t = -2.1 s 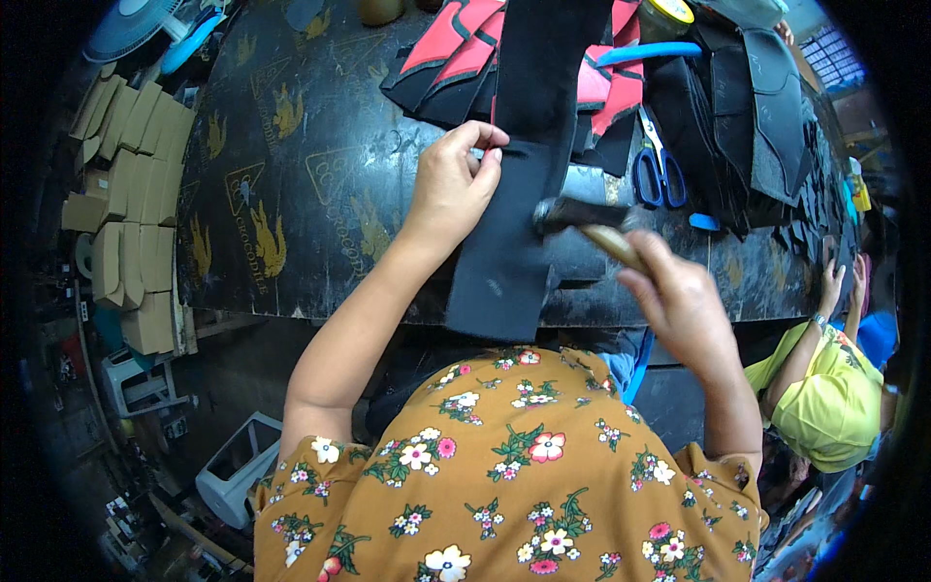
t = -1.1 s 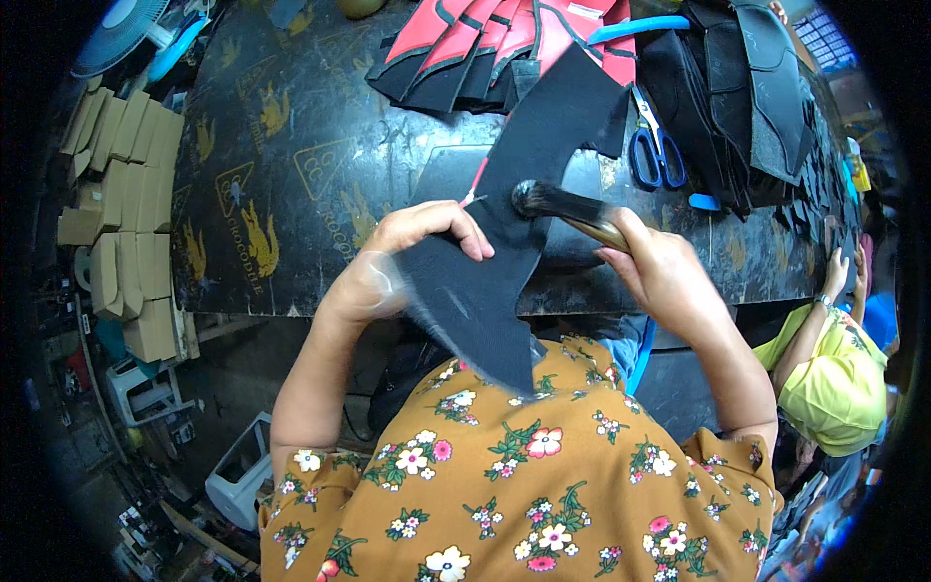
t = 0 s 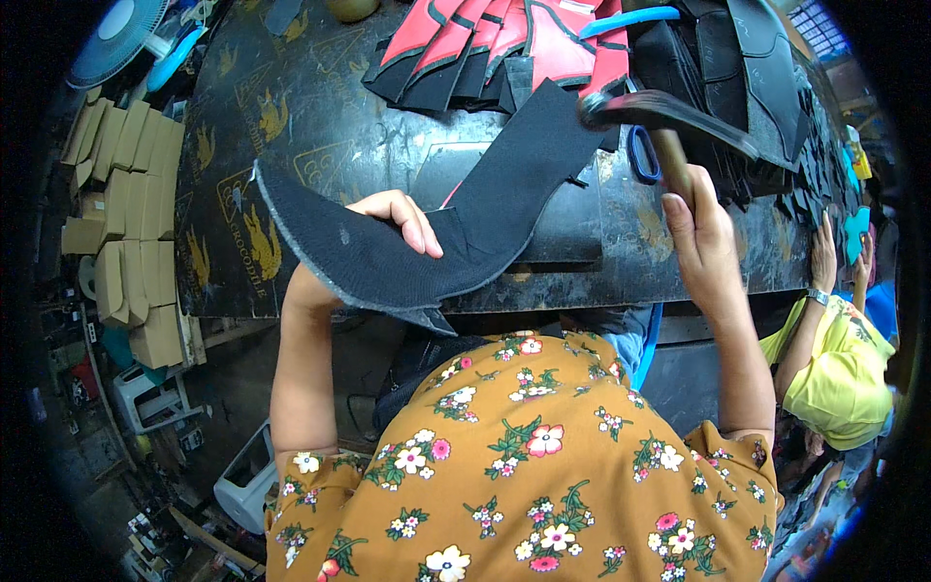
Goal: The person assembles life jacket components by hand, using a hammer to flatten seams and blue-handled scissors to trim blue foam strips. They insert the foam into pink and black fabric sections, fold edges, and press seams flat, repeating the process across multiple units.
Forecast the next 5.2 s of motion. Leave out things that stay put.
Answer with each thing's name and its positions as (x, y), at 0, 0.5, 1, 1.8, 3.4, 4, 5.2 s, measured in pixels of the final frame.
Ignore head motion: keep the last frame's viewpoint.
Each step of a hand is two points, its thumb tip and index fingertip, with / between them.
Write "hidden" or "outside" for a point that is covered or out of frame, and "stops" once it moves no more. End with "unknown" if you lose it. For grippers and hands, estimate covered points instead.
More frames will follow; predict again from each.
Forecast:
wooden-handled hammer: (669, 151) (593, 202) (628, 206) (574, 213) (701, 111) (603, 236) (681, 213)
black stitched fabric section: (468, 240) (498, 230) (496, 228) (506, 213) (410, 164) (434, 180) (463, 169)
left hand: (403, 248)/(414, 247) (465, 275)/(457, 255) (462, 276)/(455, 249) (462, 258)/(469, 245) (331, 87)/(312, 83) (349, 113)/(323, 122) outside
right hand: (651, 199)/(658, 176) (612, 238)/(627, 218) (609, 239)/(618, 212) (600, 256)/(613, 239) (693, 176)/(688, 157) (620, 264)/(633, 248) (481, 194)/(488, 129)

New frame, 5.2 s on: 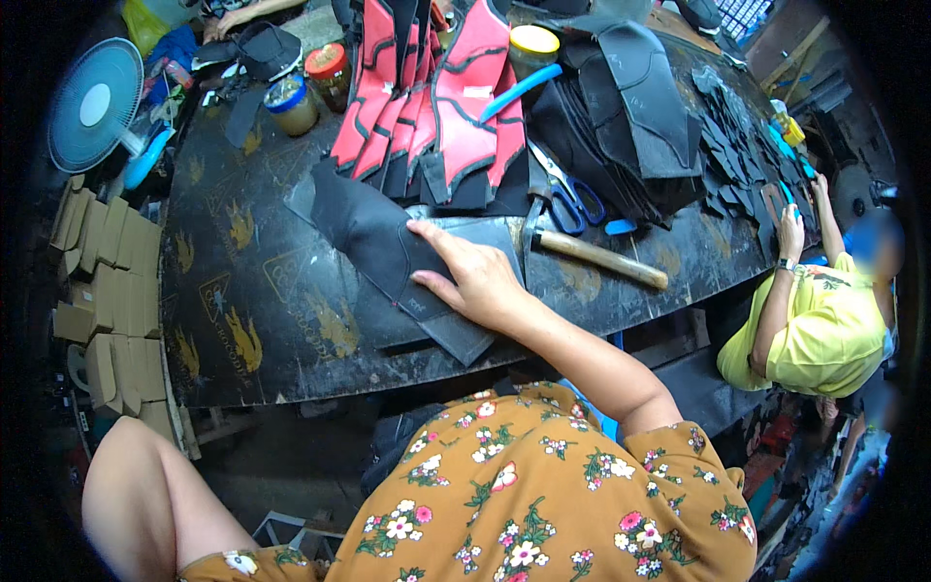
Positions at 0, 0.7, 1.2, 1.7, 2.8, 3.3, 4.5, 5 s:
black stitched fabric section: (400, 259) (389, 256) (390, 253) (420, 223) hidden hidden hidden hidden
long blue foam strip: hidden hidden hidden hidden (621, 392) (604, 419) (440, 163) (465, 170)
right hand: (419, 278)/(415, 222) (417, 281)/(413, 225) (418, 280)/(411, 224) (458, 235)/(445, 163) (664, 342)/(670, 350) (603, 401)/(608, 391) outside (572, 213)/(578, 193)

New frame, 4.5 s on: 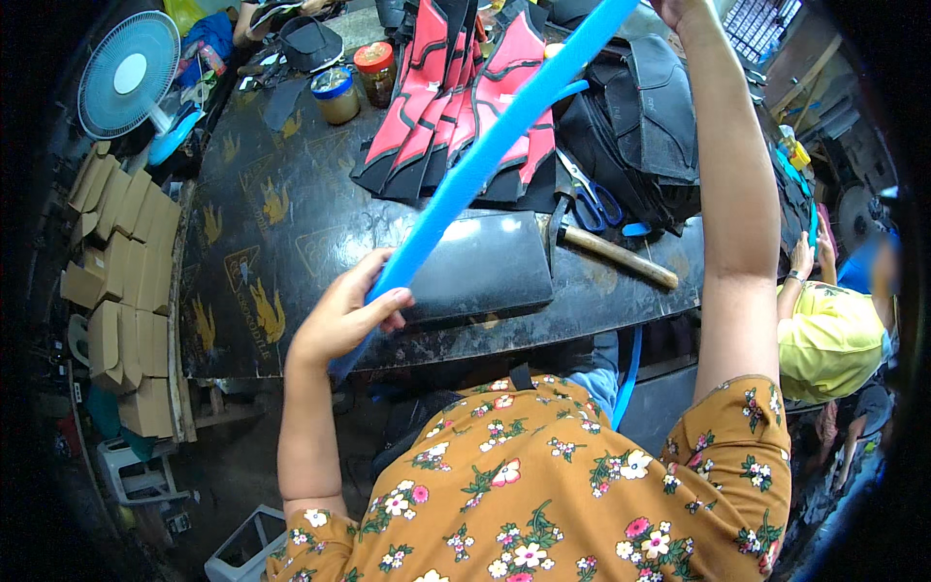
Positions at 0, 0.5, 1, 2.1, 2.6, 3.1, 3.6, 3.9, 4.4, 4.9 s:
blue-handled scissors: (586, 192) (582, 185) (627, 217) (535, 280) (525, 294) (535, 303) (568, 286) (582, 319) (601, 336) (619, 325)
long blue foam strip: (487, 153) (502, 166) (483, 180) (516, 178) (503, 189) (558, 161) stops
short blue foam piece: hidden hidden hidden hidden hidden (496, 310) (550, 300) (562, 314) (576, 333) (555, 322)
left hand: (414, 285)/(413, 253) (467, 259)/(446, 210) (468, 267)/(447, 220) (502, 284)/(488, 232) (496, 300)/(483, 254) (495, 339)/(516, 332) (547, 286)/(513, 217) (565, 290)/(557, 232) (583, 309)/(587, 261) (565, 303)/(579, 261)
right hand: outside (596, 216)/(602, 198) (616, 253)/(618, 246) (524, 313)/(514, 305) (511, 315)/(517, 325) (553, 321)/(521, 342) (540, 320)/(537, 295) (571, 355)/(566, 338) (579, 349)/(577, 357) (596, 339)/(595, 345)

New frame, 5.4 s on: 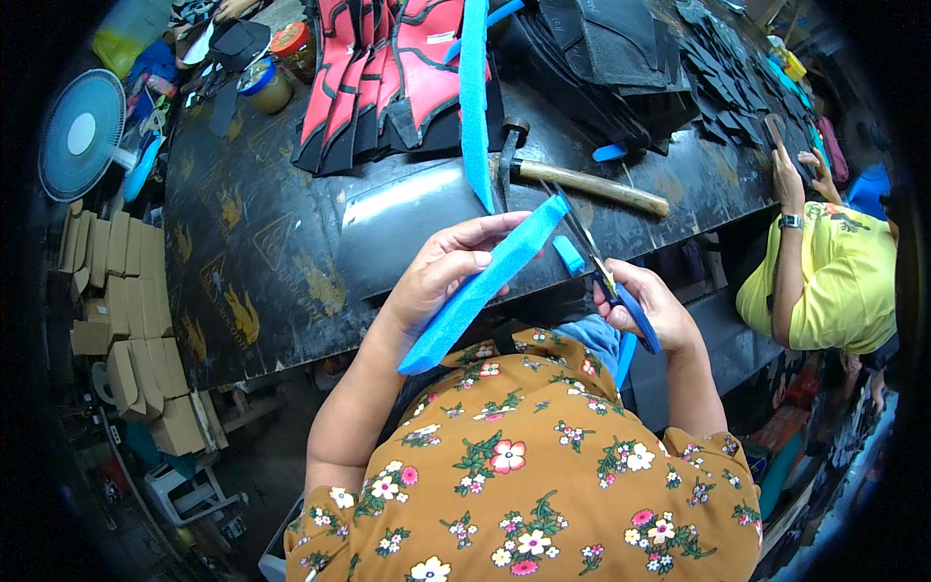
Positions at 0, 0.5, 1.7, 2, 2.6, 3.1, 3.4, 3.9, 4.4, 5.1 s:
blue-handled scissors: (605, 274) (628, 260) (554, 263) (475, 263) (469, 271) (471, 271) (485, 268) (554, 248) (498, 254) (476, 259)
long blue foam strip: (474, 95) (474, 95) (437, 64) (414, 132) (426, 140) (424, 140) (454, 64) (483, 70) (437, 140) (433, 146)
short blue foam piece: (484, 285) (490, 288) (267, 225) stops
short blue foam piece: hidden hidden hidden hidden hidden hidden (307, 230) (286, 212) stops
left hand: (492, 259)/(524, 214) (497, 263)/(531, 220) (453, 100)/(433, 81) (408, 212)/(412, 186) (436, 229)/(410, 188) (442, 244)/(418, 203) (304, 186)/(273, 165) (511, 90)/(472, 77) (429, 202)/(436, 177) (436, 227)/(428, 193)
right hand: (603, 323)/(600, 301) (611, 309)/(621, 305) (557, 298)/(546, 304) (479, 292)/(468, 301) (450, 310)/(455, 302) (452, 307)/(468, 313) (490, 295)/(485, 313) (572, 281)/(531, 300) (507, 279)/(483, 298) (456, 291)/(465, 294)

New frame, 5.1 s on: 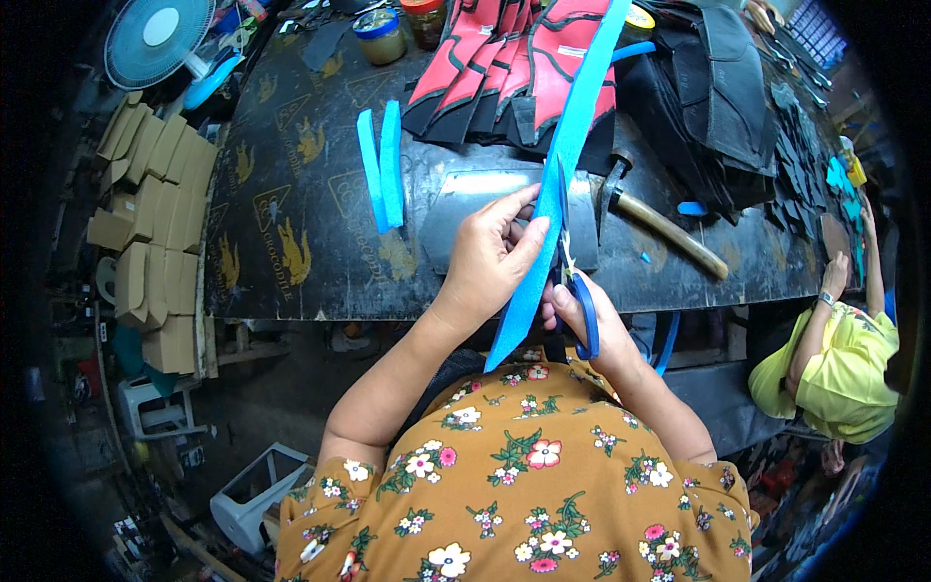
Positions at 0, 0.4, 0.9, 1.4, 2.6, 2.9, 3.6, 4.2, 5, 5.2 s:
blue-handled scissors: (567, 268) (579, 274) (651, 275) (603, 251) (589, 257) (618, 255) (644, 247) (610, 233) (601, 253) (611, 246)
long blue foam strip: (564, 153) (629, 93) (631, 107) (589, 146) (576, 148) (619, 91) (598, 96) (610, 131) (597, 162) (585, 103)
short blue foam piece: hidden (413, 183) (409, 162) stops
left hand: (544, 227)/(540, 193) (415, 143)/(400, 114) (631, 138)/(604, 108) (581, 193)/(568, 142) (577, 223)/(558, 185) (447, 129)/(415, 94) (607, 103)/(604, 107) (584, 179)/(575, 130) (593, 200)/(580, 165) (555, 216)/(556, 177)
right hand: (545, 291)/(544, 297) (566, 307)/(565, 314) (652, 321)/(614, 312) (604, 274)/(573, 284) (565, 276)/(568, 290) (611, 291)/(599, 295) (647, 267)/(613, 281) (601, 244)/(580, 262) (576, 270)/(575, 280) (593, 268)/(590, 288)

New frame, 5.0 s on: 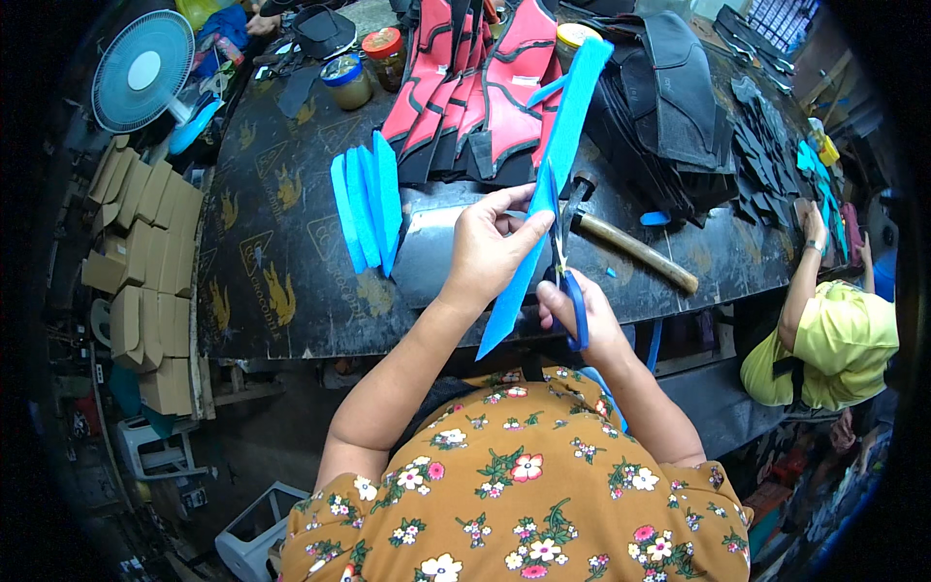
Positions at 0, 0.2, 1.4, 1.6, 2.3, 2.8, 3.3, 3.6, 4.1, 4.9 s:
blue-handled scissors: (561, 268) (572, 260) (620, 249) (627, 261) (627, 189) (618, 193) (618, 193) (618, 193) (618, 193) hidden
long blue foam strip: (550, 182) (534, 126) (588, 222) (603, 242) (396, 169) (392, 179) (379, 176) (384, 169) (374, 168) (374, 168)
short blue foam piece: hidden (477, 288) (409, 163) (409, 163) (409, 163) (409, 179) (393, 174) (397, 167) stops
pink and black fabric section: (516, 84) (516, 84) (516, 84) (516, 84) (516, 84) (516, 84) (484, 44) (608, 66) (548, 220) (572, 218)
left hand: (548, 219)/(535, 187) (514, 238)/(514, 200) (596, 205)/(591, 150) (608, 228)/(609, 169) (403, 152)/(352, 108) (421, 179)/(401, 160) (402, 175)/(385, 160) (409, 165)/(385, 136) (508, 228)/(517, 223) (512, 218)/(514, 201)
right hand: (538, 287)/(540, 296) (556, 283)/(556, 303) (601, 269)/(598, 264) (606, 276)/(607, 272) (633, 206)/(650, 201) (491, 82)/(501, 69) (526, 5)/(511, 7) (564, 30)/(545, 23) (551, 238)/(558, 214) (596, 223)/(589, 181)

